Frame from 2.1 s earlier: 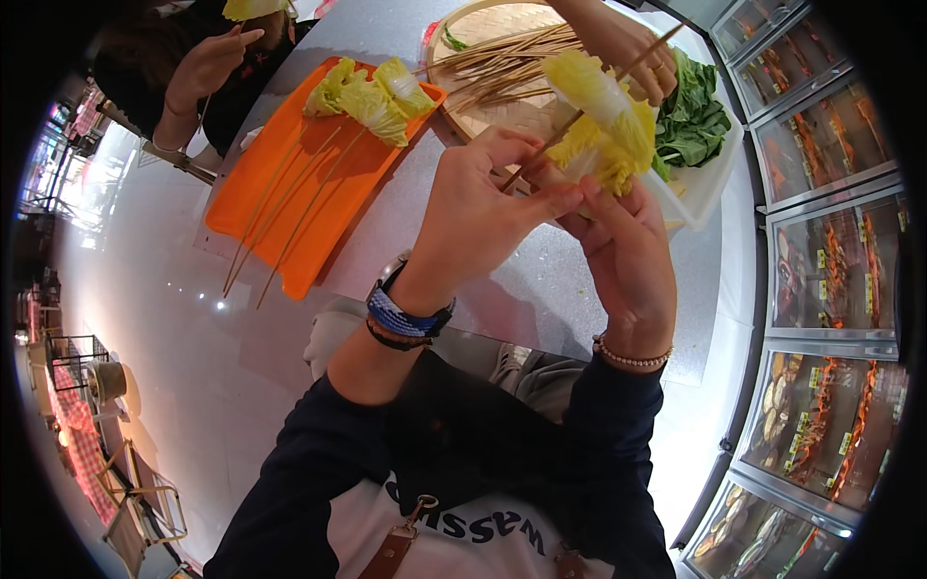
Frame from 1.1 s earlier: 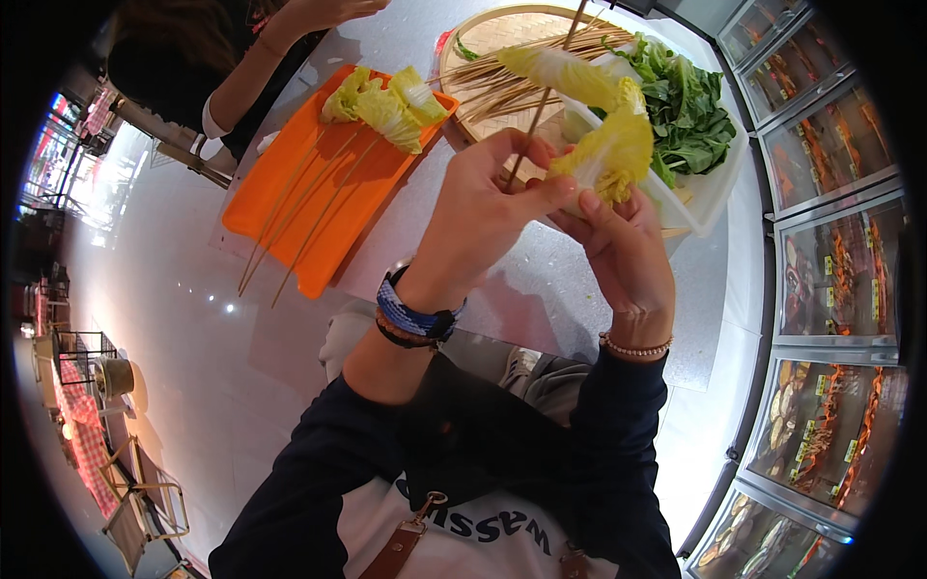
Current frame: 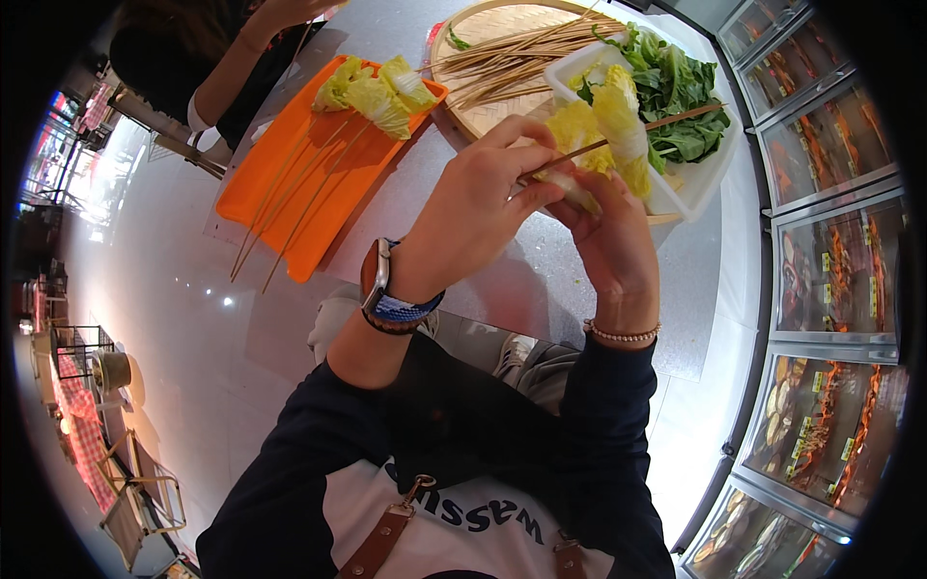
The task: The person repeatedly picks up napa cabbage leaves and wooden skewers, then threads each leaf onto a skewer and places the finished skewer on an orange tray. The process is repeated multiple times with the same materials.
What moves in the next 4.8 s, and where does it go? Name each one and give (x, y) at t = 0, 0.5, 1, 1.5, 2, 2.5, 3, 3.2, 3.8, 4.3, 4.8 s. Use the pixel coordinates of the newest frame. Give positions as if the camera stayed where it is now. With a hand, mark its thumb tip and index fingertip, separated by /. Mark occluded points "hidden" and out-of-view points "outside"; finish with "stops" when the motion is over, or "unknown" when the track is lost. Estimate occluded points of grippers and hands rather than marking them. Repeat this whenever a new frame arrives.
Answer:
wooden skewer: (598, 145) (598, 136) (561, 101) (592, 124) (598, 146) (548, 90) (544, 91) (553, 99) (549, 169) (563, 194) (563, 193)
napa cabbage leaf: (623, 130) (621, 125) (581, 84) (616, 108) (620, 132) (570, 74) (567, 75) (575, 83) (607, 151) (610, 187) (609, 188)
napa cabbage leaf: (577, 152) (576, 141) (576, 142) (575, 164) (565, 178) (559, 165) (556, 169) (555, 174) (666, 153) (689, 158) (692, 158)
left hand: (558, 188)/(559, 162) (561, 179)/(553, 158) (548, 158)/(532, 139) (559, 201)/(573, 161) (573, 208)/(569, 160) (559, 175)/(540, 143) (560, 184)/(539, 161) (561, 191)/(541, 163) (530, 181)/(547, 173) (534, 202)/(552, 190) (534, 202)/(554, 196)
right hand: (590, 166)/(566, 155) (581, 172)/(562, 145) (572, 159)/(547, 153) (597, 155)/(559, 158) (594, 162)/(577, 143) (574, 162)/(554, 140) (569, 178)/(558, 153) (566, 193)/(562, 162) (687, 166)/(675, 151) (703, 172)/(696, 158) (705, 173)/(701, 160)

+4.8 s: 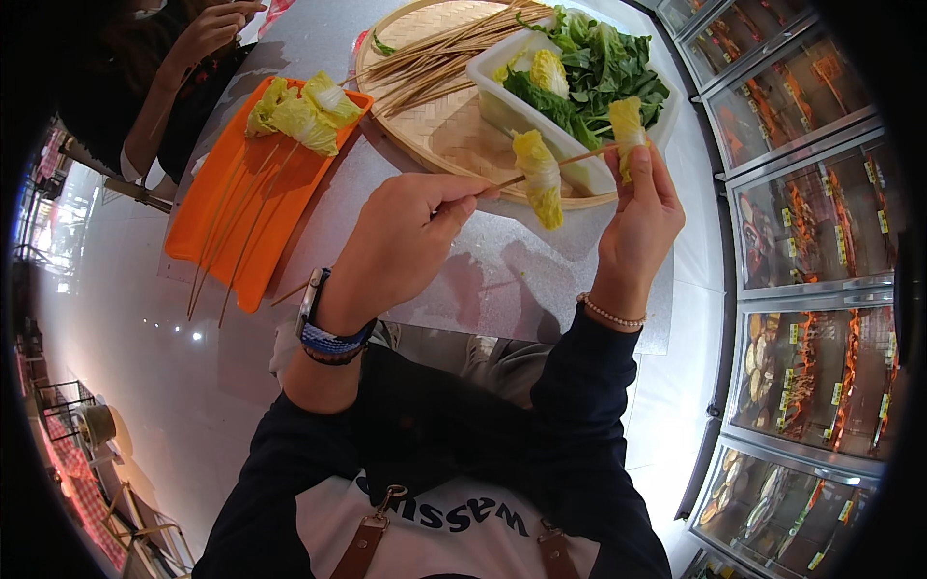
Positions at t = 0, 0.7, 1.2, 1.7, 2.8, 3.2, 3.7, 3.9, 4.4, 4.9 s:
wooden skewer: (492, 188) (490, 189) (488, 190) (492, 189) (468, 187) (445, 188) (457, 188) (457, 193) (457, 191) (439, 192)
napa cabbage leaf: (540, 177) (537, 176) (537, 177) (546, 169) (528, 149) (504, 155) (509, 157) (514, 160) (511, 159) (494, 158)
napa cabbage leaf: (627, 133) (625, 129) (617, 122) (616, 115) (551, 116) (532, 117) (542, 129) (546, 129) (540, 129) (520, 122)
left hand: (464, 202)/(485, 193) (462, 203)/(483, 197) (464, 205)/(486, 191) (476, 200)/(491, 177) (488, 184)/(492, 175) (485, 167)/(487, 170) (490, 180)/(492, 177) (490, 178)/(488, 178) (487, 175)/(483, 172) (474, 172)/(476, 173)
right hand: (643, 147)/(638, 135) (635, 145)/(637, 130) (625, 144)/(632, 126) (625, 144)/(633, 125) (563, 143)/(570, 118) (538, 153)/(549, 119) (544, 158)/(563, 127) (551, 153)/(562, 122) (547, 156)/(561, 124) (528, 154)/(545, 121)

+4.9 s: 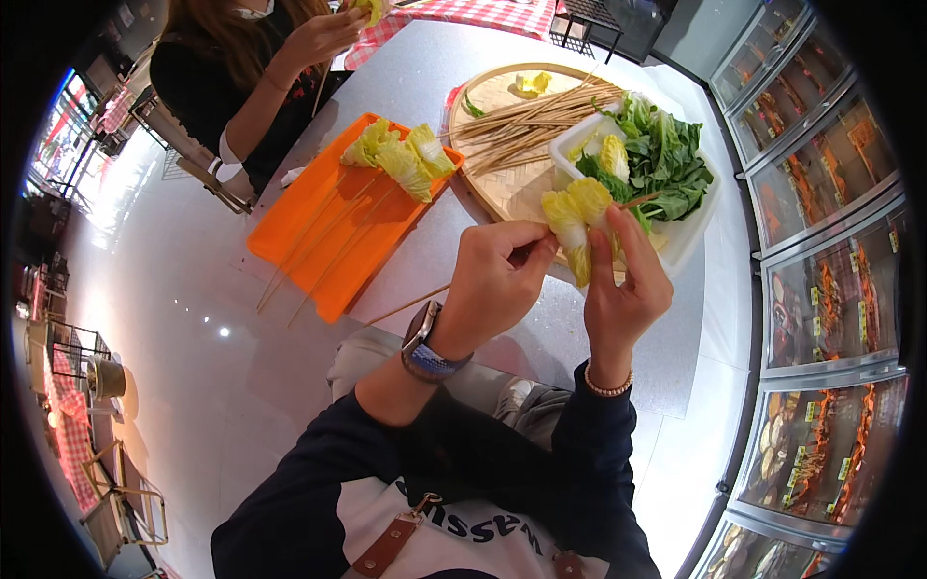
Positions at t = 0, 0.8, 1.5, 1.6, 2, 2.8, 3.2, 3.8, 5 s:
wooden skewer: (521, 252) (517, 251) (455, 191) (453, 190) (454, 199) (453, 190) (458, 191) (454, 189) (482, 191)
napa cabbage leaf: (568, 232) (566, 225) (484, 165) (480, 164) (485, 170) (480, 165) (485, 166) (480, 162) (502, 157)
napa cabbage leaf: (592, 206) (596, 204) (505, 130) (500, 130) (505, 134) (497, 128) (502, 130) (498, 125) (514, 120)
napa cabbage leaf: hidden hidden hidden hidden hidden (655, 135) (613, 147) (611, 153) (607, 211)
small napa cabbage heart: (613, 158) (613, 158) (613, 158) (613, 158) (608, 149) (644, 135) (611, 146) hidden (624, 170)
left hand: (551, 241)/(552, 241) (545, 235)/(544, 233) (465, 186)/(468, 179) (460, 191)/(461, 183) (466, 196)/(464, 188) (465, 190)/(464, 182) (469, 191)/(465, 181) (466, 190)/(465, 182) (513, 216)/(507, 187)
right hand: (595, 232)/(612, 208) (593, 235)/(616, 201) (625, 150)/(621, 139) (633, 135)/(630, 129) (609, 172)/(637, 172) (665, 131)/(644, 123) (612, 165)/(616, 141) (631, 159)/(627, 134) (597, 208)/(591, 189)

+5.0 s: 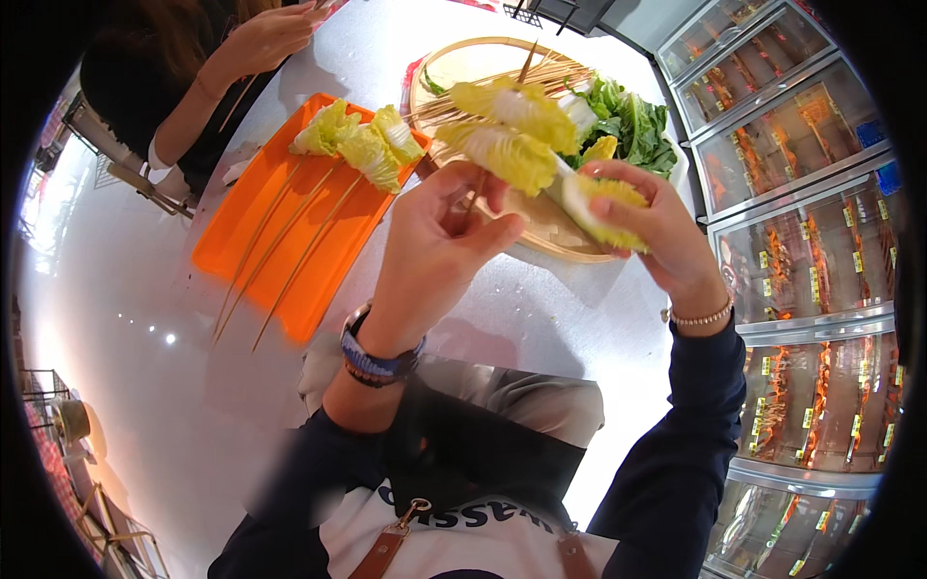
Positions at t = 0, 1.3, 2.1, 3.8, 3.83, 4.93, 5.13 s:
wooden skewer: (478, 188) (508, 227) (501, 218) (530, 263) stops
napa cabbage leaf: (501, 151) (559, 196) (526, 173) (563, 253) stops
napa cabbage leaf: (517, 110) (591, 162) (551, 133) (593, 233) stops
napa cabbage leaf: (605, 208) (568, 253) (565, 232) (639, 207) stops
left hand: (516, 217)/(506, 184) (560, 268)/(548, 211) (555, 247)/(543, 198) (544, 265)/(541, 264) (544, 265)/(541, 265) (544, 266)/(542, 282) (545, 268)/(550, 287)
right hand: (599, 207)/(586, 184) (579, 236)/(569, 192) (569, 242)/(565, 206) (649, 220)/(636, 205) (650, 220)/(639, 204) (625, 220)/(644, 204) (629, 223)/(648, 207)

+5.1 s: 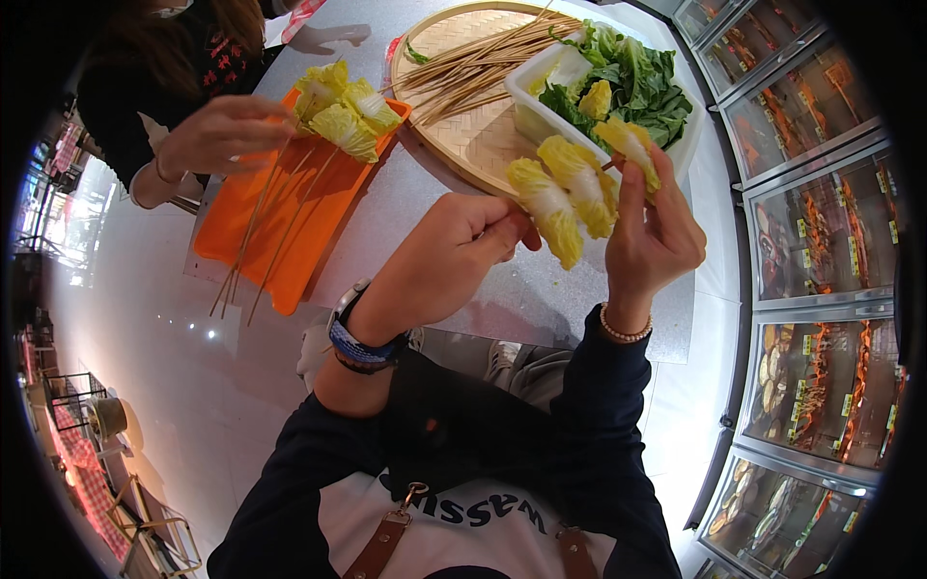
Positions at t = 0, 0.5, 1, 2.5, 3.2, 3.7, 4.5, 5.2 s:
wooden skewer: (510, 217) (514, 216) (515, 214) (444, 235) (478, 220) (481, 211) (265, 203) (268, 208)
napa cabbage leaf: (546, 208) (553, 213) (556, 211) (542, 180) (528, 192) (588, 176) (274, 111) (289, 119)
napa cabbage leaf: (579, 184) (586, 187) (588, 183) (570, 161) (553, 168) (615, 159) (296, 97) (306, 101)
napa cabbage leaf: (629, 151) (635, 153) (631, 154) (604, 132) (581, 147) (644, 142) (321, 88) (326, 86)
left hand: (522, 221)/(535, 244) (530, 227)/(546, 242) (534, 224)/(551, 240) (512, 190)/(502, 199) (514, 201)/(502, 221) (480, 216)/(484, 199) (233, 182)/(231, 176) (223, 203)/(229, 190)
right hand: (623, 165)/(644, 143) (639, 168)/(659, 141) (635, 169)/(652, 140) (593, 159)/(613, 131) (598, 163)/(600, 145) (641, 158)/(654, 145) (623, 159)/(626, 125) (622, 162)/(620, 132)

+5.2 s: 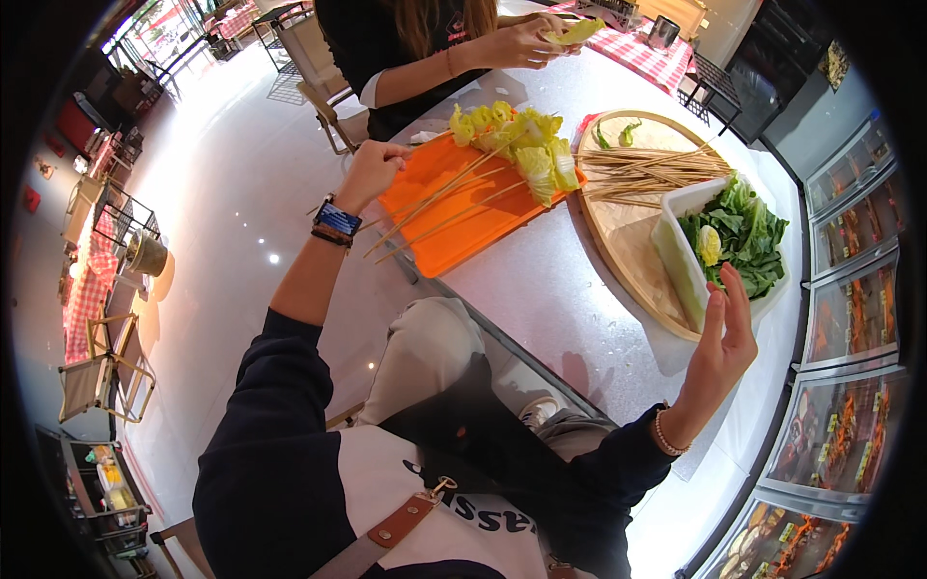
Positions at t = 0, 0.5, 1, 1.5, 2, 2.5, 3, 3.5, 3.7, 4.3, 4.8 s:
wooden skewer: (446, 188) (446, 188) (446, 188) (446, 188) (446, 188) (438, 183) (598, 216) (611, 251) (625, 262) (611, 266) (603, 264)
napa cabbage leaf: (490, 133) (490, 133) (490, 133) (490, 133) (490, 133) (495, 129) (689, 244) (692, 271) (693, 272) (677, 271) (671, 266)
napa cabbage leaf: (511, 127) (511, 127) (511, 127) (511, 127) (511, 127) (518, 129) (704, 247) (704, 277) (704, 279) (688, 283) (684, 278)
napa cabbage leaf: (535, 127) (535, 127) (535, 127) (535, 127) (535, 127) (542, 124) (718, 255) (715, 289) (716, 290) (706, 288) (699, 281)
left hand: (400, 161)/(409, 154) (422, 169)/(425, 153) (647, 550)/(695, 548) outside (517, 245)/(530, 220) (491, 144)/(483, 143) (601, 215)/(600, 207) (671, 297)/(686, 258) (683, 308)/(691, 260) (671, 298)/(674, 268) (676, 295)/(663, 262)
right hand: (717, 291)/(724, 270) (716, 292)/(722, 272) (822, 324)/(828, 310) (855, 329)/(859, 324) (764, 340)/(775, 321) (759, 327)/(761, 312) (718, 267)/(715, 236) (698, 290)/(706, 263) (692, 293)/(707, 259) (684, 293)/(703, 266) (684, 285)/(699, 262)

